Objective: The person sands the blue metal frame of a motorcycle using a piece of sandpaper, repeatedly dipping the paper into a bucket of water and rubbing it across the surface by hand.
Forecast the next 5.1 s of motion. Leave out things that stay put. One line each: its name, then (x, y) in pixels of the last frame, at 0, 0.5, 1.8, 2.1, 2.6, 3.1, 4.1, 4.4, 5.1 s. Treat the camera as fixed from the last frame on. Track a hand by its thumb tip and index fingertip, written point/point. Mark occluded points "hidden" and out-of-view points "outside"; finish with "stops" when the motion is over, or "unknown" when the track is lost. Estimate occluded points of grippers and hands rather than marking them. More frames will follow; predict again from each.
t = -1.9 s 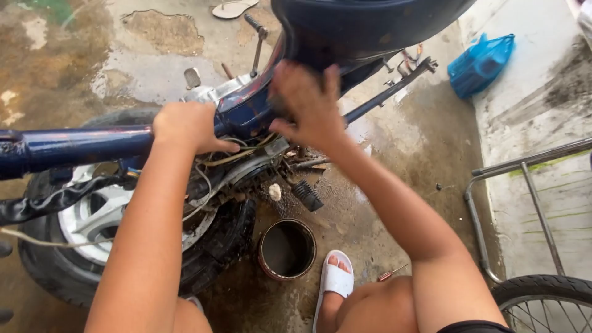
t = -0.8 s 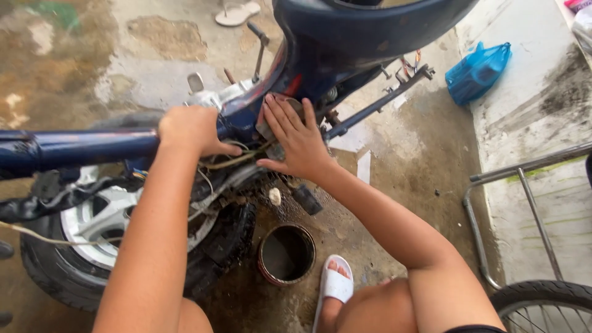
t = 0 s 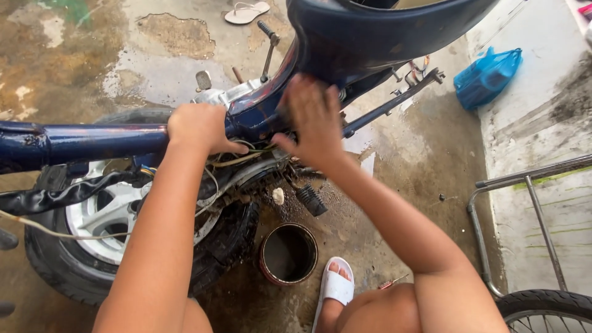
folded gray sandpaper with red backing: (302, 104) (308, 89) (297, 105) (287, 115) (284, 109) (273, 110) (281, 107) (291, 101) (288, 93)
left hand: (247, 157)/(211, 130) (245, 158)/(210, 131) (241, 147)/(208, 111) (249, 153)/(216, 105) (255, 126)/(238, 93) (304, 126)/(280, 91) (312, 140)/(296, 94) (322, 135)/(302, 81) (317, 124)/(302, 77)
right hand: (269, 136)/(290, 86) (280, 122)/(295, 73) (280, 148)/(284, 94) (264, 143)/(283, 99) (268, 131)/(277, 93) (290, 157)/(271, 132) (354, 93)/(341, 106) (363, 81)/(330, 97) (348, 84)/(323, 106)

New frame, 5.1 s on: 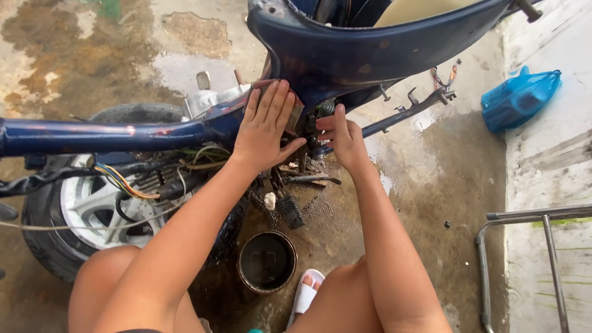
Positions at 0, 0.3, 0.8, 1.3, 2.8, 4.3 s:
folded gray sandpaper with red backing: (279, 106) (266, 117) (263, 110) (243, 118) (262, 110) (264, 104)
left hand: (308, 141)/(294, 92) (293, 156)/(283, 107) (308, 140)/(272, 89) (279, 159)/(258, 101) (312, 128)/(271, 87) (312, 133)/(275, 90)
right hand: (340, 105)/(316, 122) (323, 111)/(318, 114) (326, 99)/(301, 97) (319, 96)/(301, 104) (320, 94)/(297, 104) (314, 108)/(290, 114)

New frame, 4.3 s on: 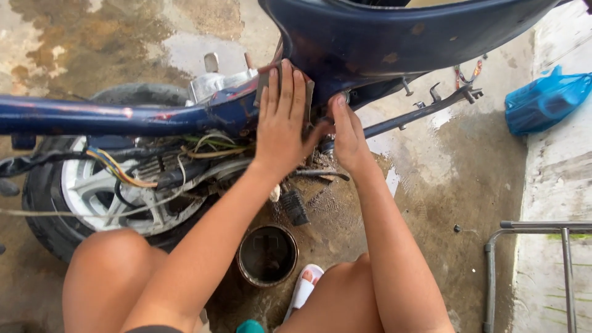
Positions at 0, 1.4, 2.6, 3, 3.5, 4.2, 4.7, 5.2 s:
folded gray sandpaper with red backing: (284, 90) (262, 103) (263, 71) (259, 93) (257, 92) (261, 94) (265, 78) (264, 82)
left hand: (332, 123)/(297, 74) (309, 147)/(293, 98) (332, 95)/(282, 54) (330, 119)/(282, 76) (325, 105)/(274, 70) (327, 134)/(289, 85) (336, 120)/(291, 66) (326, 136)/(293, 76)
right hand: (340, 96)/(312, 101) (340, 88)/(326, 84) (350, 89)/(318, 88) (341, 81)/(316, 81) (347, 97)/(315, 98) (353, 82)/(324, 90) (348, 95)/(328, 100) (360, 88)/(328, 92)

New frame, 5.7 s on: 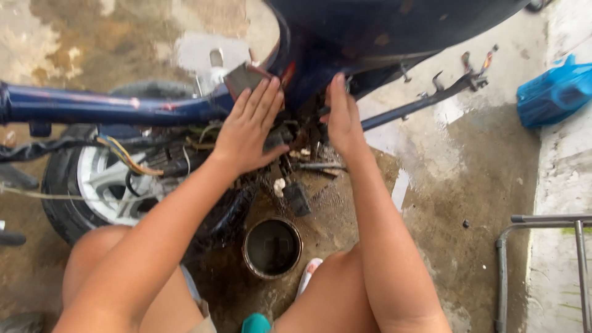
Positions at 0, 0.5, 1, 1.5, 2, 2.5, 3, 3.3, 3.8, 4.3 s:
folded gray sandpaper with red backing: (248, 83) (261, 63) (258, 68) (246, 89) (249, 73) (262, 76) (260, 77) (234, 100) (239, 102) (275, 72)
left hand: (291, 148)/(282, 91) (313, 130)/(293, 67) (309, 134)/(289, 73) (285, 158)/(279, 103) (306, 148)/(287, 73) (334, 122)/(290, 61) (322, 131)/(292, 74) (265, 171)/(265, 118) (259, 167)/(265, 119) (301, 142)/(305, 91)
right hand: (342, 75)/(324, 100) (336, 74)/(318, 88) (339, 75)/(317, 90) (344, 78)/(320, 90) (339, 86)/(322, 87) (345, 75)/(324, 88) (338, 84)/(317, 98) (344, 81)/(321, 91) (335, 84)/(320, 97) (333, 87)/(307, 88)

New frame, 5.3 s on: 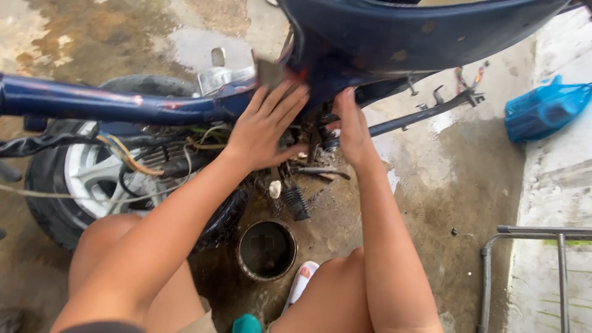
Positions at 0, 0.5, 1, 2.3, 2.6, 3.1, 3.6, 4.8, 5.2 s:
folded gray sandpaper with red backing: (276, 76) (278, 77) (283, 67) (301, 53) (302, 56) (300, 69) (280, 108) (280, 98) (282, 97)
left hand: (309, 149)/(309, 96) (315, 147)/(310, 95) (324, 135)/(314, 80) (346, 130)/(333, 73) (338, 135)/(331, 82) (327, 143)/(322, 90) (273, 113)/(283, 102) (286, 119)/(284, 91) (288, 118)/(286, 90)
right hand: (356, 91)/(329, 89) (362, 89)/(325, 84) (358, 89)/(326, 91) (357, 91)/(332, 87) (360, 97)/(330, 96) (372, 86)/(347, 100) (360, 144)/(357, 145) (270, 253)/(280, 255) (275, 223)/(283, 234)

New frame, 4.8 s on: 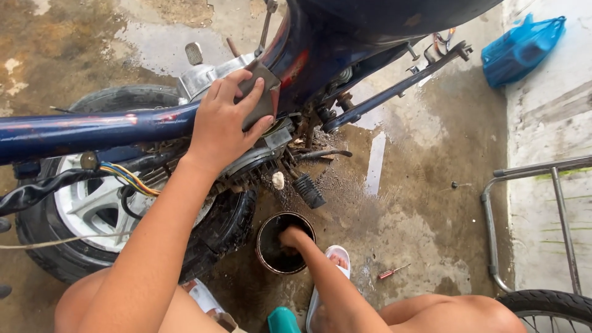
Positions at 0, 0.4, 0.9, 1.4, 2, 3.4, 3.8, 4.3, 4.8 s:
folded gray sandpaper with red backing: (259, 93) (261, 90) (262, 92) (252, 86) (277, 67) (274, 93) (276, 83) (289, 62) (288, 77)
left hand: (270, 114)/(262, 84) (272, 113)/(264, 82) (272, 115)/(263, 80) (264, 107)/(259, 77) (313, 115)/(301, 61) (305, 139)/(296, 87) (316, 133)/(298, 76) (333, 112)/(312, 54) (322, 124)/(308, 71)
right hand: (277, 246)/(286, 245) (278, 220)/(289, 229) (278, 118)/(296, 64) (267, 118)/(276, 43) (326, 175)/(328, 156) (327, 152)/(325, 133) (322, 148)/(310, 134) (325, 147)/(323, 132) (329, 143)/(323, 130)

